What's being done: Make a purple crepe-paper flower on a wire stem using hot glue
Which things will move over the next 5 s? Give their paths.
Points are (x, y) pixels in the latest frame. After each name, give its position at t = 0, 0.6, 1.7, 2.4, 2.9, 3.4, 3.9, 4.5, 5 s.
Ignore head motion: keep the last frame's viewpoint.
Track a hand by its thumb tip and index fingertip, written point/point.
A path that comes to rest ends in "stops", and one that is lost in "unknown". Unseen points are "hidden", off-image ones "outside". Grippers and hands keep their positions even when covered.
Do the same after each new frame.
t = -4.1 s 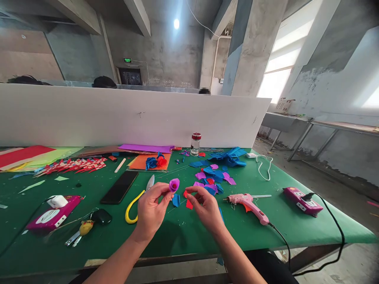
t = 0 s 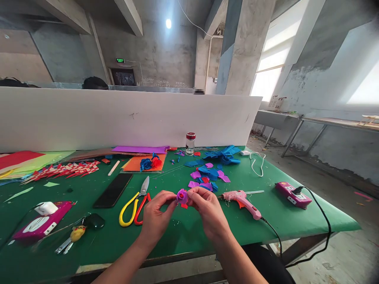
purple crepe-paper flower on wire stem: (182, 196) (182, 196) (182, 209) (182, 209) (183, 216) (184, 220) (186, 221) (177, 204) (174, 192)
left hand: (178, 200)/(180, 200) (178, 200)/(180, 199) (182, 212)/(182, 217) (182, 211)/(181, 216) (184, 218)/(181, 224) (184, 222)/(183, 227) (183, 224)/(183, 229) (179, 204)/(182, 207) (174, 195)/(175, 197)
right hand: (188, 191)/(188, 198) (189, 190)/(191, 198) (186, 202)/(183, 205) (187, 201)/(182, 206) (186, 205)/(186, 213) (186, 208)/(183, 217) (186, 209)/(185, 217) (184, 198)/(180, 202) (187, 188)/(186, 195)

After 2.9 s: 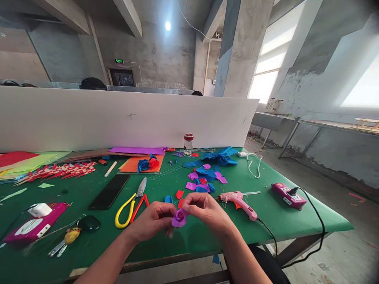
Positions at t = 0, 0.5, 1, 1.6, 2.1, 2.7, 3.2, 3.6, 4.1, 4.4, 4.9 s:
purple crepe-paper flower on wire stem: (179, 218) (180, 221) (182, 222) (173, 206) (171, 193) (175, 197) (176, 197) (176, 197) (177, 197) (173, 191) (175, 195)
left hand: (180, 219)/(178, 226) (180, 223)/(179, 229) (179, 226)/(179, 231) (175, 205)/(178, 208) (171, 197)/(172, 198) (173, 200)/(175, 200) (175, 200)/(177, 201) (175, 200)/(176, 202) (177, 201)/(177, 202) (176, 197)/(174, 199) (177, 202)/(175, 205)
right hand: (183, 207)/(182, 214) (182, 210)/(179, 218) (182, 211)/(181, 218) (180, 199)/(177, 203) (184, 189)/(183, 197) (181, 191)/(182, 199) (183, 190)/(183, 200) (184, 191)/(184, 200) (184, 191)/(186, 198) (187, 188)/(185, 192) (171, 201)/(173, 201)

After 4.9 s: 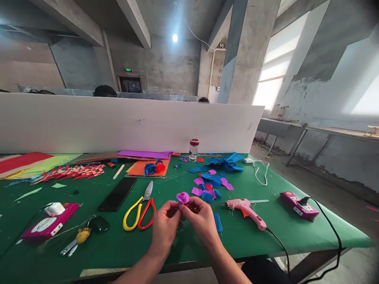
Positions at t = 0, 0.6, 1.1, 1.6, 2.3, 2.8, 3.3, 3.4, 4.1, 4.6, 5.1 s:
purple crepe-paper flower on wire stem: (183, 198) (185, 196) (179, 198) (183, 200) (187, 205) (189, 209) (173, 185) (173, 186) (172, 183) (177, 183) (181, 187)
left hand: (185, 205)/(183, 208) (186, 205)/(188, 204) (181, 202)/(184, 201) (184, 204)/(186, 202) (187, 207)/(190, 207) (188, 210)/(191, 210) (176, 193)/(175, 193) (175, 192)/(175, 193) (177, 187)/(176, 186) (184, 194)/(183, 194) (187, 197)/(185, 197)
right hand: (180, 204)/(181, 204) (184, 204)/(180, 203) (192, 196)/(186, 199) (193, 194)/(192, 204) (196, 193)/(193, 205) (196, 195)/(192, 200) (190, 198)/(186, 201) (188, 200)/(186, 203) (182, 190)/(181, 192) stops

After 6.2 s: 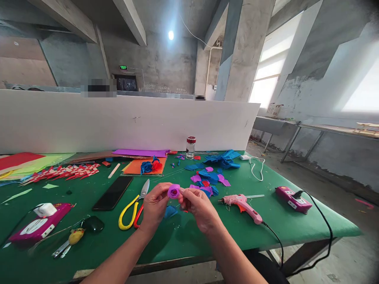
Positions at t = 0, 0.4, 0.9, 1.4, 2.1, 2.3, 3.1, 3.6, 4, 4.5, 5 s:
purple crepe-paper flower on wire stem: (174, 192) (174, 191) (174, 190) (174, 189) (175, 188) (174, 189) (163, 180) (157, 180) (165, 184) (162, 184) (151, 178)
left hand: (176, 192)/(176, 190) (176, 191)/(176, 188) (177, 191)/(177, 189) (177, 190)/(177, 190) (177, 194)/(176, 191) (177, 195)/(177, 191) (170, 186)/(167, 183) (166, 188)/(164, 188) (170, 195)/(168, 195) (167, 193)/(165, 192) (159, 187)/(158, 186)
right hand: (181, 188)/(180, 201) (179, 192)/(177, 202) (179, 192)/(177, 201) (180, 192)/(174, 197) (175, 194)/(172, 198) (176, 194)/(170, 202) (240, 184)/(233, 188) (185, 195)/(182, 194) (167, 187)/(170, 165) (176, 190)/(182, 170) (168, 211)/(168, 210)

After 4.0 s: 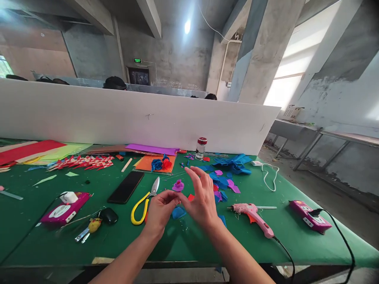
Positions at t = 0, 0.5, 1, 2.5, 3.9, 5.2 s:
purple crepe-paper flower on wire stem: (178, 186) (175, 185) (165, 179) (172, 186) (178, 188) (189, 197)
left hand: (182, 198)/(181, 197) (179, 195)/(178, 193) (173, 189)/(170, 187) (180, 198)/(175, 200) (185, 200)/(180, 200) (194, 208)/(191, 206)
right hand: (181, 190)/(185, 169) (191, 196)/(198, 176) (179, 212)/(179, 211) (177, 204)/(176, 208) outside (227, 219)/(224, 219)

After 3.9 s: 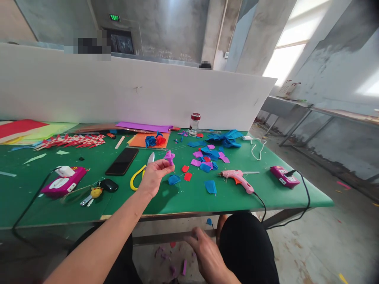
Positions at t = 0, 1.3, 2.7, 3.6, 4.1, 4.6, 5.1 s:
purple crepe-paper flower on wire stem: (169, 158) (180, 165) (175, 157) (169, 161) stops
left hand: (176, 168)/(172, 168) (185, 173)/(182, 172) (176, 166)/(175, 165) stops
right hand: (193, 248)/(189, 250) (214, 183)/(211, 183) (193, 162)/(195, 159) (194, 161)/(195, 158) (217, 148)/(219, 145) (220, 152)/(222, 149) (220, 150)/(222, 146)

